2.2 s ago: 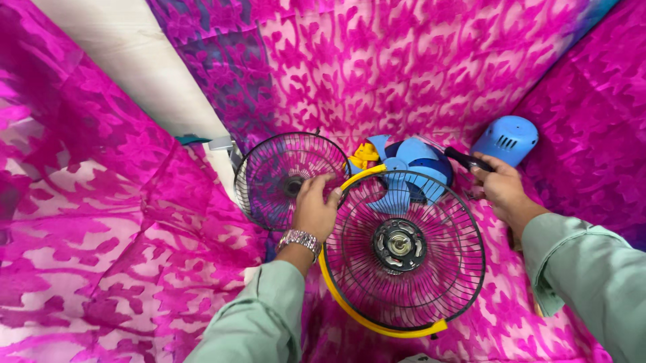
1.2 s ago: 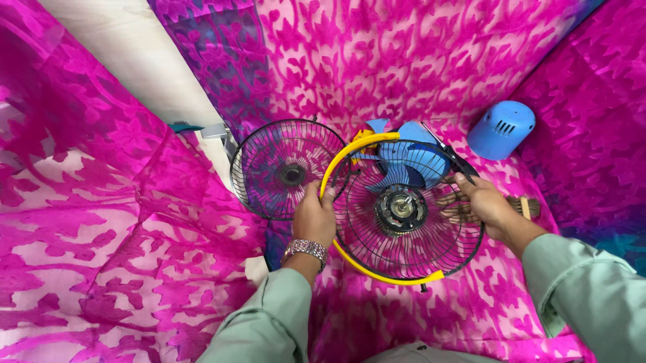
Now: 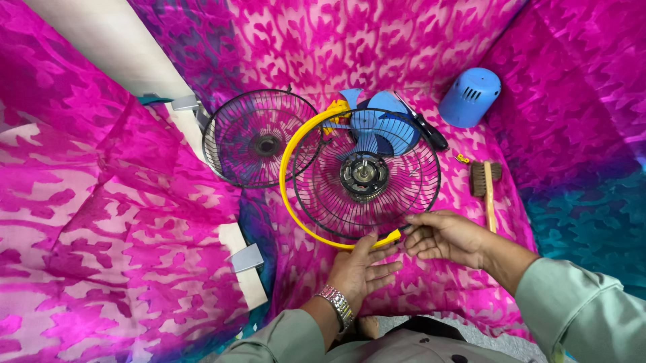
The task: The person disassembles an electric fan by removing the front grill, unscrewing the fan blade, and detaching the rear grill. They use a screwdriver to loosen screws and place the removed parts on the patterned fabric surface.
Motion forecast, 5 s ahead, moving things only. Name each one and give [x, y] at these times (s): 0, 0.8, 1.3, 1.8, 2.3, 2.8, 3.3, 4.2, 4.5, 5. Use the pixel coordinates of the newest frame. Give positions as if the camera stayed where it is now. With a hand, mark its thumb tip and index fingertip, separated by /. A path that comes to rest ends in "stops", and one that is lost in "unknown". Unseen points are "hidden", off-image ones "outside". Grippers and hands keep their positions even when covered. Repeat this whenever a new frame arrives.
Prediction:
curved yellow plastic band: [283, 182] [285, 193] [284, 194] [286, 195] [284, 191] stops
small yellow plastic clip: [462, 158] [462, 158] [465, 161] [471, 153] [421, 237] [409, 242] [405, 239] [425, 226] [406, 244] [403, 240]
left hand: [373, 233]/[389, 244] [389, 240]/[402, 253] [394, 237]/[407, 250] [387, 240]/[406, 253] [392, 241]/[408, 252] [392, 241]/[407, 253] [389, 239]/[401, 241] [392, 239]/[400, 247] [391, 240]/[398, 247] [391, 241]/[395, 246]
right hand: [413, 218]/[407, 232] [412, 225]/[409, 239] [472, 160]/[470, 152] [474, 157]/[479, 147] [424, 245]/[422, 235] [419, 245]/[414, 239] [413, 245]/[407, 244] [428, 232]/[423, 222] [414, 248]/[408, 236] [411, 245]/[403, 236]

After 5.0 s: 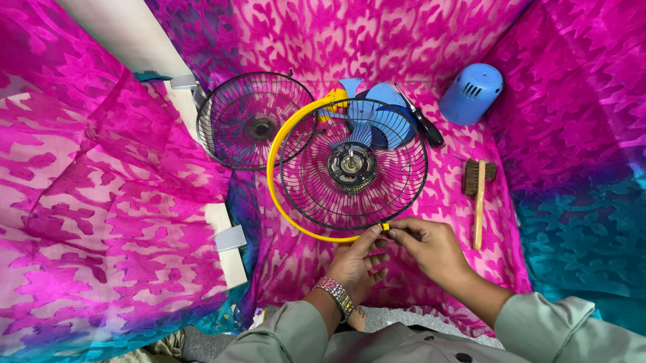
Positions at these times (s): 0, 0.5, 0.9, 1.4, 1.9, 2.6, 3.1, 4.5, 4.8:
black-handled screwdriver: [423, 121] [423, 121] [423, 121] [423, 121] [426, 121] [437, 117] [434, 210] stops
small metal screw: hidden hidden hidden hidden hidden hidden hidden [454, 145] [396, 226]
right hand: [395, 234]/[389, 225] [392, 229]/[384, 231] [387, 229]/[381, 236] [399, 234]/[389, 232] [437, 137]/[450, 127] [435, 135]/[436, 141] [444, 217]/[457, 224] [462, 142]/[459, 148] [406, 221]/[402, 224]

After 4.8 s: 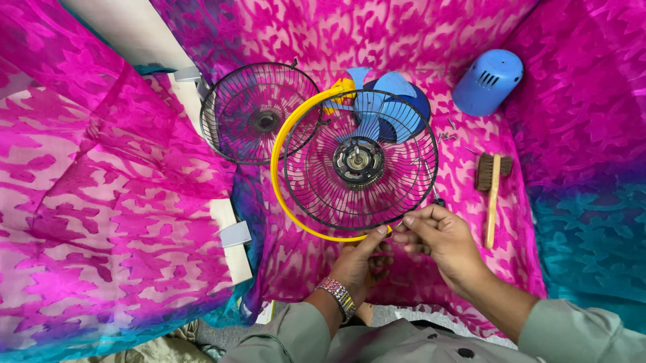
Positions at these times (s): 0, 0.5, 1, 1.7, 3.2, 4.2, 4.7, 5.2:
black-handled screwdriver: [439, 203] [439, 203] [439, 203] [439, 203] [438, 221] [446, 226] stops
small yellow plastic clip: [389, 229] [390, 229] [390, 227] [391, 228] [382, 228] [375, 227] stops
left hand: [383, 229]/[385, 237] [387, 228]/[387, 234] [385, 227]/[383, 230] [382, 227]/[394, 235] [377, 226]/[381, 238] [371, 226]/[375, 237] [367, 228]/[372, 237] [365, 227]/[370, 240]
right hand: [412, 218]/[408, 221] [403, 227]/[400, 228] [400, 225]/[402, 234] [399, 227]/[401, 232] [433, 213]/[453, 196] [480, 233]/[456, 215] [475, 230]/[451, 214] [487, 222]/[479, 211]

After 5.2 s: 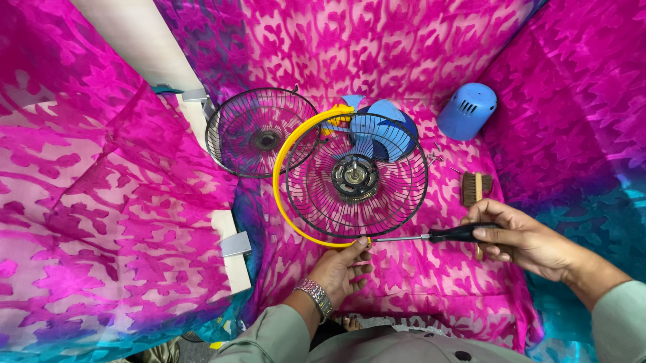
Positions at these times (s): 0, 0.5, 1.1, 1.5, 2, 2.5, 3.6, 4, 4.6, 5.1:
black wire fan grill with motor hub: [355, 176] [352, 177] [353, 177] [353, 176] [353, 177] [353, 180] [348, 172] [355, 170] [353, 163] [355, 161]
black-handled screwdriver: [439, 235] [435, 230] [435, 230] [432, 226] [431, 227] [429, 232] [439, 213] [434, 211] stops
right hand: [477, 231]/[469, 222] [471, 218]/[460, 208] [464, 208]/[460, 219] [459, 209]/[454, 212] [459, 208]/[456, 215] [463, 221]/[456, 217] [460, 196]/[456, 201] [436, 175]/[436, 170] [445, 151]/[445, 139] [450, 143]/[450, 137]

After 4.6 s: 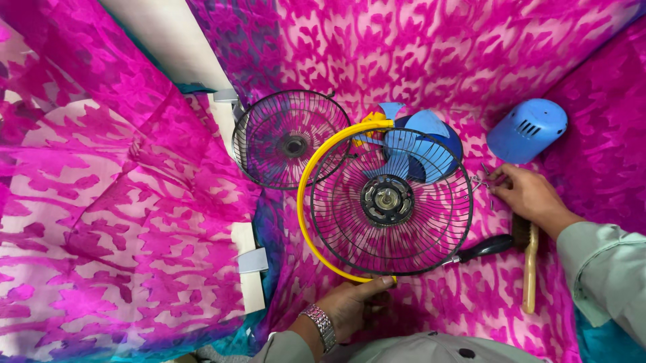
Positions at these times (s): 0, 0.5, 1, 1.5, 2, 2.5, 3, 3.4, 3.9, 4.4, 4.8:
black wire fan grill with motor hub: [389, 201] [391, 199] [392, 207] [391, 216] stops
curved yellow plastic band: [301, 200] [304, 196] [305, 204] [304, 213] stops
black-handled screwdriver: [469, 253] [469, 253] [469, 253] [469, 253] [464, 271] [471, 268] [467, 279] [471, 275] [471, 276] [469, 281] [473, 283]
small yellow plastic clip: [394, 279] [396, 279] [399, 283] [403, 294] [398, 293] stops
small metal screw: [486, 182] [491, 182] [434, 295] [407, 293] [403, 294] [402, 293] [402, 294] [403, 287] [402, 290] stops
left hand: [389, 281]/[391, 289] [391, 279]/[395, 288] [393, 284]/[398, 291] [397, 294]/[403, 300] [393, 291]/[399, 299] [390, 289]/[404, 296] [388, 285]/[399, 291] [391, 284]/[403, 292] stops
right hand: [493, 192]/[494, 178] [500, 185]/[501, 178] [445, 294]/[443, 295] [411, 294]/[407, 296] [482, 274]/[480, 259] [507, 280]/[499, 258] [510, 297]/[500, 269] [508, 296]/[503, 269] [510, 297]/[504, 269] [514, 303]/[507, 276] [521, 274]/[504, 277]

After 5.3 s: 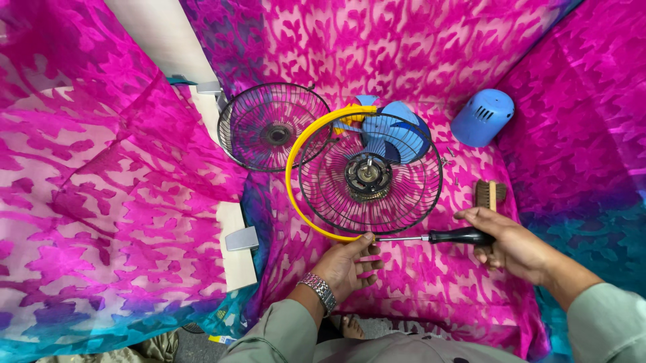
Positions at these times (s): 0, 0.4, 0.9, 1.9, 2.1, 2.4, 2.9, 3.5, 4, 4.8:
right hand: [475, 219]/[464, 221] [473, 238]/[461, 240] [472, 237]/[461, 234] [480, 231]/[462, 219] [474, 229]/[462, 221] [477, 232]/[461, 219] [476, 235]/[461, 221] [473, 231]/[459, 224] [471, 229]/[456, 223] [470, 234]/[458, 219]

